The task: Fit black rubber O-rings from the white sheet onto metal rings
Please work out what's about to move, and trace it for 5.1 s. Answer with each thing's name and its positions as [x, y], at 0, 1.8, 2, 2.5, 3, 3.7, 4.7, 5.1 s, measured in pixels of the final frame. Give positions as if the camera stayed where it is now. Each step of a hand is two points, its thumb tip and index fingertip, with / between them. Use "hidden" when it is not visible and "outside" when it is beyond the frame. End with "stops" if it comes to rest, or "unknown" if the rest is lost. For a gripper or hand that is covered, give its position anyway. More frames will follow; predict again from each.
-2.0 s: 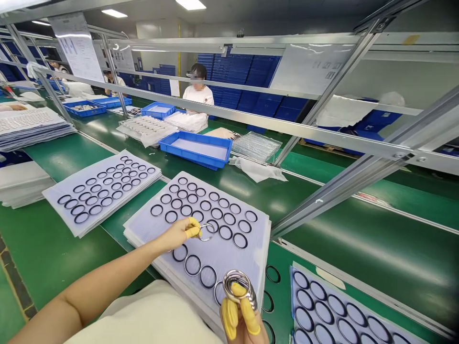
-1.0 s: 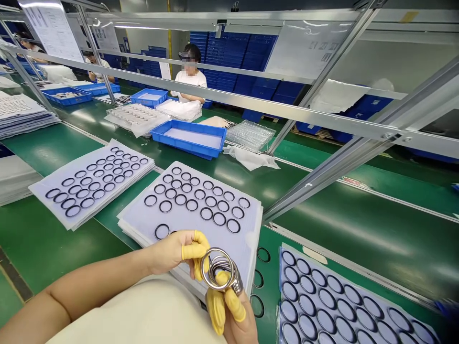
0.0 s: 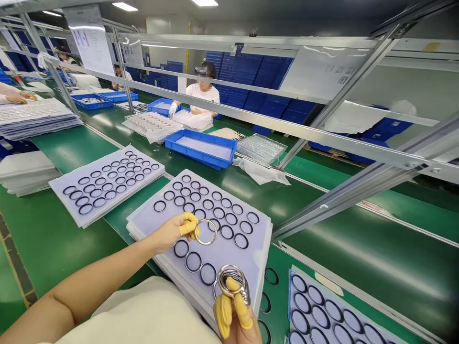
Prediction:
stack of shiny metal rings: [233, 284] [234, 279] [235, 281] [228, 284] [220, 296] [227, 287] [229, 284] [240, 289]
shiny metal ring: [159, 205] [211, 244] [222, 263] [220, 279] hidden hidden hidden hidden
left hand: [197, 223]/[196, 228] [206, 227]/[206, 224] [216, 242]/[218, 239] [221, 254]/[219, 249] [220, 304]/[245, 273] [227, 280]/[239, 278] [224, 292]/[203, 301] [224, 299]/[227, 323]
right hand: [240, 294]/[226, 291] [240, 291]/[229, 294] [239, 297]/[226, 292] [228, 307]/[208, 291] [200, 320]/[191, 309] [208, 308]/[199, 295] [196, 300]/[185, 282] [203, 335]/[209, 268]

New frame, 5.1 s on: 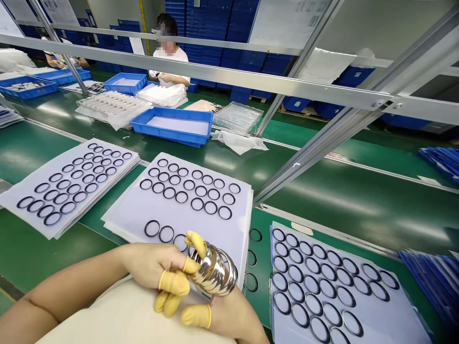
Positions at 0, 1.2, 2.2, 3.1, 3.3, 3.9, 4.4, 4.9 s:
stack of shiny metal rings: [214, 269] [208, 280] [206, 275] [212, 280] [211, 283] [206, 281] [204, 265] [204, 257]
left hand: [192, 289]/[203, 305] [204, 286]/[202, 284] [200, 269]/[198, 283] [166, 289]/[195, 312] [176, 283]/[195, 313] [200, 279]/[194, 278] [199, 267]/[196, 274] [199, 257]/[195, 263]
right hand: [178, 325]/[180, 256] [197, 329]/[201, 244] [192, 318]/[171, 299] outside/[181, 263] outside/[188, 252] [180, 331]/[193, 248] [196, 303]/[187, 266] [199, 286]/[190, 273]

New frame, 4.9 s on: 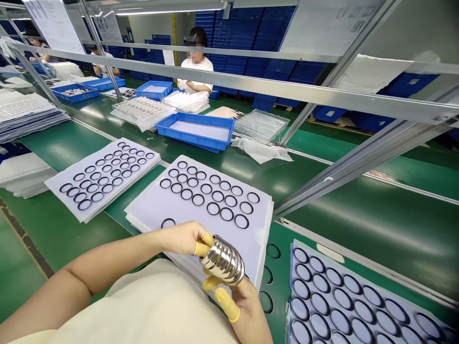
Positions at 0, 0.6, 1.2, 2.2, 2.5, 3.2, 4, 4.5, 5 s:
stack of shiny metal rings: [223, 261] [218, 273] [230, 275] [207, 256] [196, 246] [165, 210] [143, 200] [141, 199] [151, 196]
left hand: [217, 259]/[213, 265] [193, 270]/[197, 280] [214, 261]/[217, 286] [199, 251]/[194, 257] [190, 244]/[187, 251] [140, 196]/[143, 198] [120, 188]/[123, 190] [137, 198]/[141, 198] [112, 184]/[121, 183]
right hand: [217, 288]/[207, 274] [203, 299]/[195, 279] [212, 320]/[217, 240] [210, 281]/[202, 267] [194, 263]/[190, 256] [164, 217]/[164, 221] [143, 205]/[145, 208] [139, 199]/[142, 207] [152, 198]/[152, 200]

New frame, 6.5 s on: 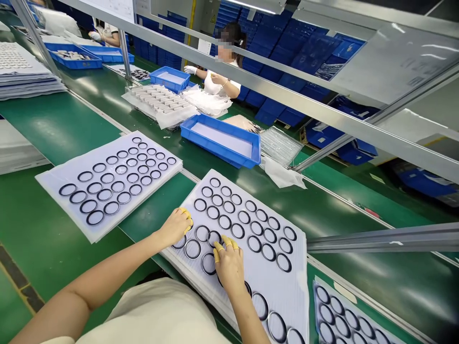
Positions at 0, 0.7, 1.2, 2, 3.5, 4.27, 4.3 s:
small bunch of shiny metal rings: hidden hidden hidden hidden [343, 337] outside outside
shiny metal ring: [268, 252] [268, 252] [268, 252] [268, 252] [270, 252] outside outside
left hand: [191, 227]/[192, 229] [185, 229]/[183, 228] [186, 225]/[186, 226] [212, 251]/[217, 247] [272, 266]/[273, 265] outside outside
right hand: [220, 249]/[215, 244] [255, 286]/[255, 282] [249, 306]/[242, 304] [245, 266]/[232, 254] outside outside outside

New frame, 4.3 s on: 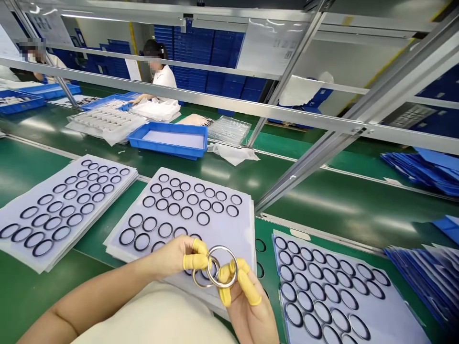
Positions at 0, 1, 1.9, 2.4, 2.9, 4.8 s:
small bunch of shiny metal rings: [222, 267] [242, 302] [248, 293] [254, 289] hidden [256, 290]
shiny metal ring: [204, 272] [221, 293] hidden hidden hidden hidden
shiny metal ring: [203, 219] [203, 219] [203, 219] [202, 217] [233, 251] hidden
left hand: [211, 263]/[202, 270] [211, 269]/[217, 258] [211, 227]/[212, 224] [211, 227]/[210, 223] [229, 241]/[225, 235] [199, 218]/[198, 215]
right hand: [241, 270]/[231, 269] [263, 304]/[248, 304] [261, 305]/[246, 296] [265, 301]/[253, 291] unknown

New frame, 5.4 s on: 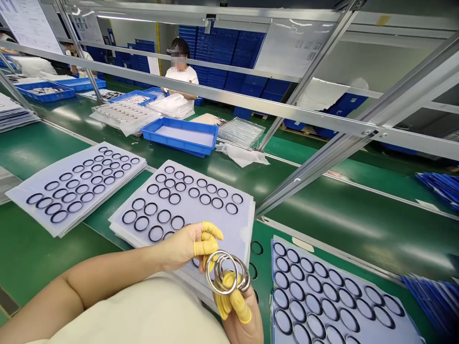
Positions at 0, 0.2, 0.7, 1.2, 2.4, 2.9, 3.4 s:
small bunch of shiny metal rings: [233, 272] [234, 274] [233, 278] [234, 270] [224, 266] [218, 262] [213, 258]
shiny metal ring: [174, 198] [174, 198] [174, 198] [195, 205] hidden hidden hidden
shiny metal ring: [164, 193] [164, 193] [164, 193] [164, 193] [164, 193] [174, 204] [193, 225]
left hand: [222, 243]/[219, 240] [222, 246]/[219, 241] [202, 221]/[204, 216] [193, 203]/[192, 206] [200, 218]/[202, 213] unknown
right hand: [232, 293]/[228, 278] [233, 296]/[227, 282] [243, 294]/[237, 284] [237, 280]/[234, 269] [232, 282]/[226, 272] unknown

